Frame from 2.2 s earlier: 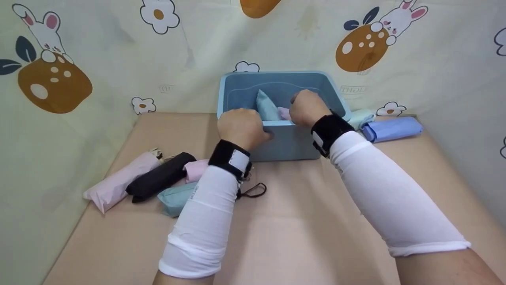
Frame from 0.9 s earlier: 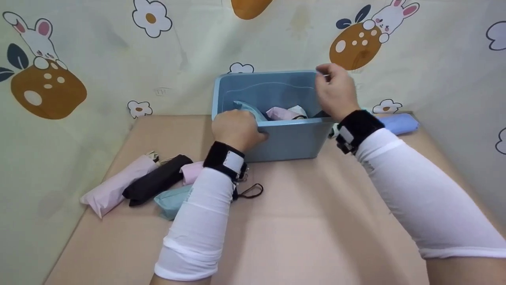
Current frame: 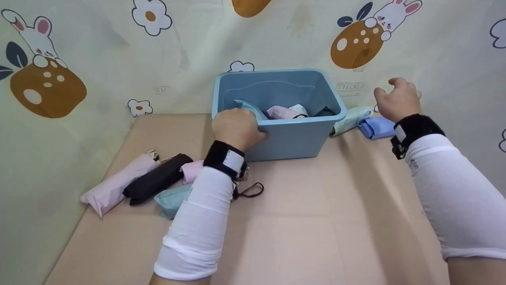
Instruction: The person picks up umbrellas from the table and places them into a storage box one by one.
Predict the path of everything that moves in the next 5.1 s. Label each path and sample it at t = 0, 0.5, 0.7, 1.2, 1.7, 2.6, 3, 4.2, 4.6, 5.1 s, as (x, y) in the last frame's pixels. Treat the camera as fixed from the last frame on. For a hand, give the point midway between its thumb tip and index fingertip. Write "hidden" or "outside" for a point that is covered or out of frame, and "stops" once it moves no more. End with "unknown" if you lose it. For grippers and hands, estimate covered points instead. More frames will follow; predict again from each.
periwinkle blue folded umbrella: (382, 127) (382, 127) (382, 127) (389, 121) (391, 121) (393, 127) (392, 128) (403, 113) (392, 91) (358, 74)
right hand: (383, 84) (374, 109) (367, 118) (362, 130) (364, 132) (394, 145) (393, 150) (408, 129) (395, 109) (368, 90)

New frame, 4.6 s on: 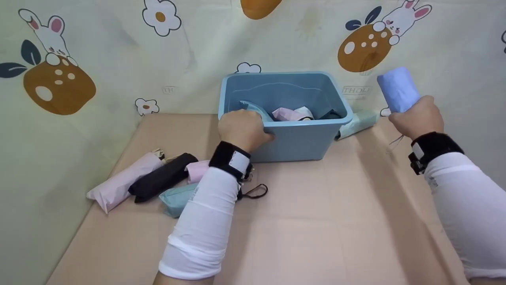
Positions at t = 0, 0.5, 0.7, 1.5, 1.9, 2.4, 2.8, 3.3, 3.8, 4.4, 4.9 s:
periwinkle blue folded umbrella: (402, 96) (373, 77) (354, 74) (309, 82) (306, 83) (307, 89) (305, 92) (304, 94) (300, 103) (300, 105) (298, 107)
right hand: (402, 113) (375, 94) (358, 90) (318, 96) (313, 97) (313, 97) (313, 99) (311, 102) (309, 107) (308, 109) (306, 114)

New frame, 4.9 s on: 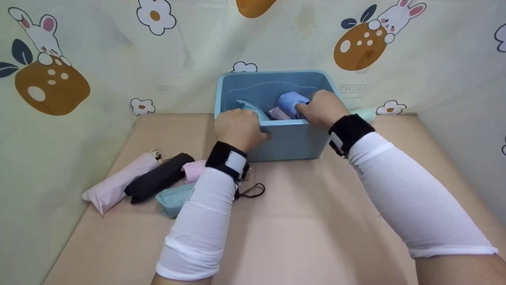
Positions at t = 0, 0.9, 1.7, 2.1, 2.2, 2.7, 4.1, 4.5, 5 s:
right hand: (302, 113) (307, 99) (334, 85) (348, 89) (348, 93) (344, 113) (329, 132) (330, 136) (330, 139)

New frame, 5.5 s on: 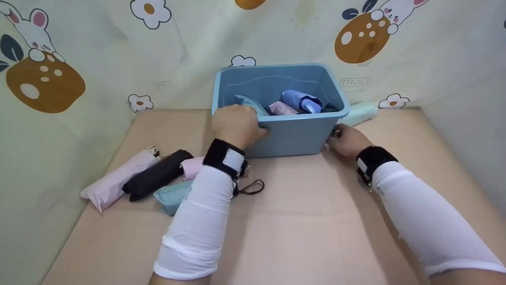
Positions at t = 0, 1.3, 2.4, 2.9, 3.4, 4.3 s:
mint green folded umbrella: (357, 116) (366, 114) (303, 78) (284, 96) (275, 106) (276, 106)
right hand: (328, 135) (349, 126) (308, 82) (286, 94) (284, 106) (304, 108)

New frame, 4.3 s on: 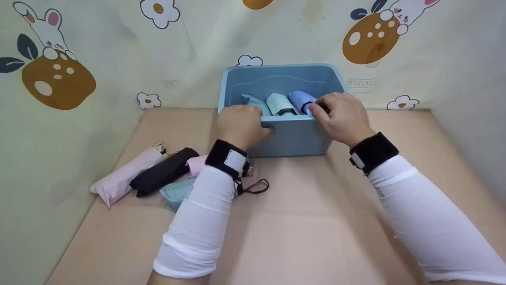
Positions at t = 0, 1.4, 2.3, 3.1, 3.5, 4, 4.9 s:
teal umbrella with black handle and strap: (182, 193) (201, 189) (197, 196) (183, 153) (211, 117) (258, 89) (253, 94)
left hand: (261, 131) (220, 189) (215, 195) (204, 163) (222, 129) (262, 101) (254, 99)
right hand: (310, 108) (319, 123) stops

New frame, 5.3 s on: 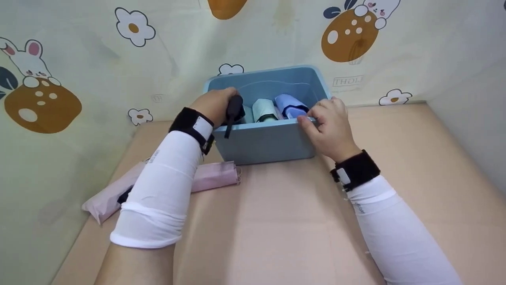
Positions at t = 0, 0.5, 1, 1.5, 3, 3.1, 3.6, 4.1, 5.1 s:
left hand: (231, 109) (227, 110) (234, 105) (235, 122) (210, 130) (213, 135) (217, 154) (221, 164) (225, 178)

